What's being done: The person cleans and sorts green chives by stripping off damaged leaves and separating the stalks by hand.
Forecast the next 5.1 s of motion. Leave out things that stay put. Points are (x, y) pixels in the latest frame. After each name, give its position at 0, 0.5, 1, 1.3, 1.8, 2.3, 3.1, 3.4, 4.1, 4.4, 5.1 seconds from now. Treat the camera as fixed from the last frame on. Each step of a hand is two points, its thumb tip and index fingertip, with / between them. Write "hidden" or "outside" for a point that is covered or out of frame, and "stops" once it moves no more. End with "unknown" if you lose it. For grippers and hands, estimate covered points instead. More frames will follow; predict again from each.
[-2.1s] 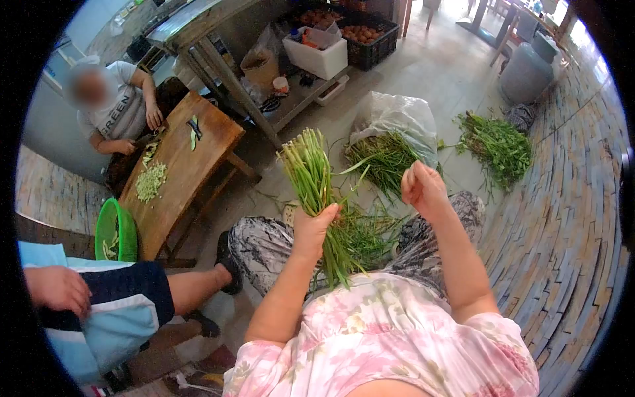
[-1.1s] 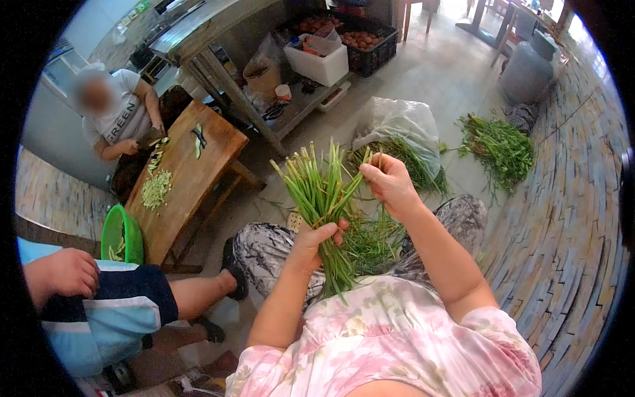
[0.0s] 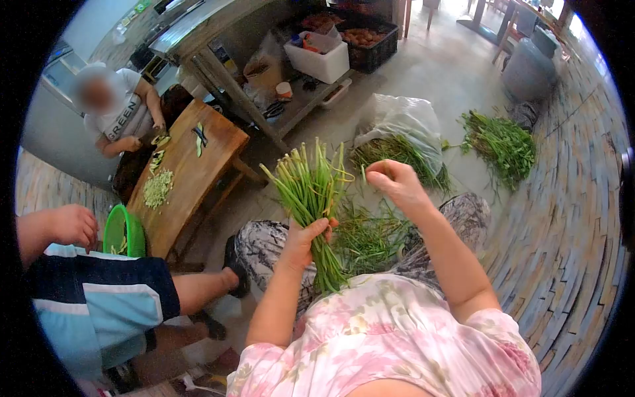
large bunch of green chives: (315, 213) (315, 216) (305, 215) (317, 216) (302, 217) (304, 220) (313, 214) (280, 217) (259, 230) (298, 214) (322, 207)
small bunch of green chives: hidden hidden hidden hidden hidden hidden (332, 181) (362, 190) (396, 185) (384, 190) (366, 206)
left hand: (325, 221)/(325, 210) (325, 223)/(325, 213) (316, 220)/(316, 211) (328, 225)/(329, 212) (312, 224)/(314, 209) (314, 229)/(316, 214) (331, 224)/(327, 210) (288, 214)/(291, 209) (261, 223)/(262, 220) (313, 217)/(308, 208) (342, 204)/(335, 199)
right hand: (371, 176)/(369, 173) (395, 150)/(393, 157) (381, 188)/(383, 184) (357, 160)/(355, 169) (437, 137)/(432, 141) (368, 163)/(372, 162) (324, 172)/(324, 173) (385, 145)/(382, 152) (434, 135)/(428, 136) (416, 140)/(411, 143) (379, 166)/(374, 173)

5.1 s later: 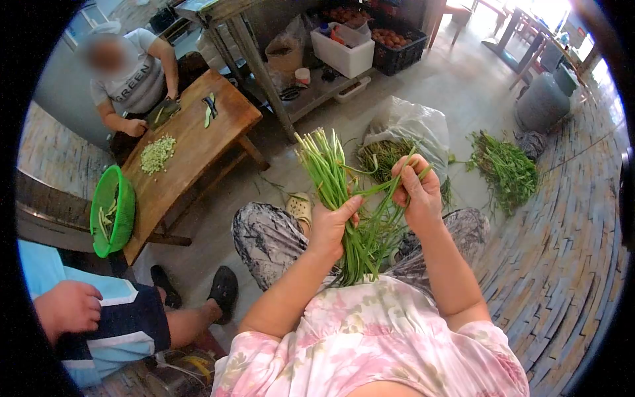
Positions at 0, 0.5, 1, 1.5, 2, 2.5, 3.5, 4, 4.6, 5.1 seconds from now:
large bunch of green chives: (337, 198) (344, 203) (329, 197) (314, 202) (240, 221) (269, 205) (292, 203) (259, 208) (343, 190) (304, 185)
small bunch of green chives: (387, 203) (393, 201) (391, 206) (391, 192) (431, 182) (416, 184) (387, 184) (413, 198) (391, 215) (403, 220)
left hand: (359, 198)/(351, 192) (364, 210)/(355, 199) (348, 212)/(343, 198) (321, 200)/(324, 191) (235, 208)/(238, 200) (279, 206)/(282, 198) (302, 207)/(303, 195) (272, 199)/(269, 193) (365, 193)/(360, 177) (316, 176)/(306, 170)
right hand: (407, 166)/(400, 172) (411, 162)/(403, 167) (372, 159)/(372, 162) (398, 153)/(402, 158) (465, 147)/(467, 149) (459, 149)/(461, 152) (402, 135)/(404, 138) (413, 149)/(413, 150) (369, 180)/(367, 172) (380, 192)/(370, 180)

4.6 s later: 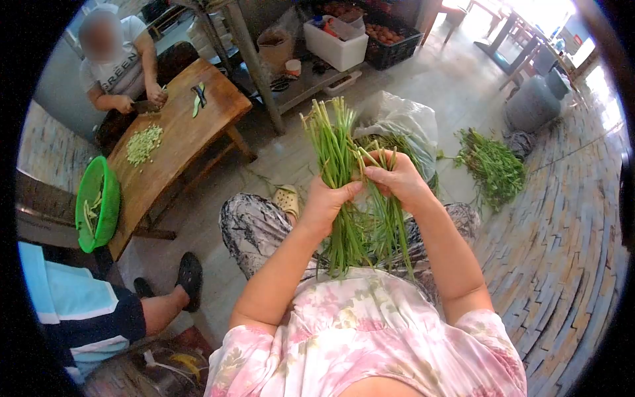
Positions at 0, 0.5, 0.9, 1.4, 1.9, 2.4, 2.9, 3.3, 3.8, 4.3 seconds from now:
large bunch of green chives: (338, 181) (298, 175) (301, 190) (335, 193) (280, 204) (297, 208) (336, 204) (343, 198) (340, 189) (341, 189)
small bunch of green chives: (387, 206) (399, 211) (395, 203) (382, 201) (405, 186) (406, 181) (396, 180) stops
left hand: (361, 184)/(356, 168) (310, 167)/(299, 159) (318, 188)/(314, 177) (353, 198)/(349, 188) (290, 189)/(288, 187) (308, 203)/(307, 196) (350, 207)/(352, 198) (362, 198)/(361, 186) (352, 197)/(355, 181) (357, 197)/(356, 177)
right hand: (366, 171)/(363, 163) (378, 183)/(366, 171) (389, 159)/(387, 156) (372, 155)/(375, 155) (431, 134)/(433, 139) (438, 133)/(437, 135) (436, 129)/(431, 131) (430, 131)/(424, 135) stops

